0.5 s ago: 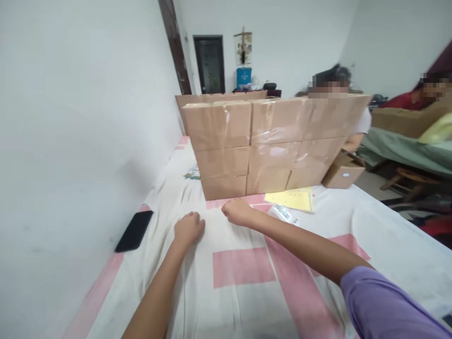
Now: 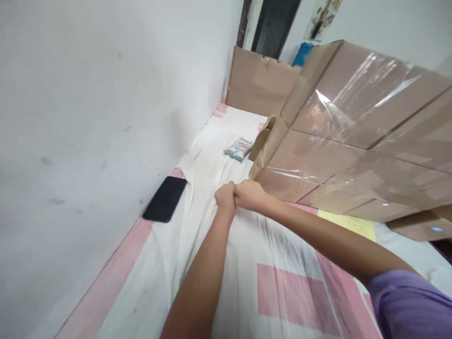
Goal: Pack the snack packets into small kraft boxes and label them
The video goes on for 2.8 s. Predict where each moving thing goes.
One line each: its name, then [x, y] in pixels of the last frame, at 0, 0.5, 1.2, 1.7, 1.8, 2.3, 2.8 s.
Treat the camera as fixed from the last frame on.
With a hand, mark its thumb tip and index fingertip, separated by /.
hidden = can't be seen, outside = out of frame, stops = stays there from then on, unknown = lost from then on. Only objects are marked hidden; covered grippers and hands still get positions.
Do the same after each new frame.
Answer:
open empty kraft box: [261, 140] [268, 130] [236, 131] [385, 296] [410, 318] outside outside
blue and yellow snack packet: [239, 149] [239, 149] [210, 138] outside outside outside outside
left hand: [233, 188]/[231, 190] [236, 177]/[232, 166] [207, 150]/[210, 147] [285, 329]/[301, 314] outside/[313, 323] outside outside
right hand: [235, 195]/[235, 195] [251, 131]/[256, 128] [217, 147]/[214, 145] [373, 332]/[360, 327] outside outside outside

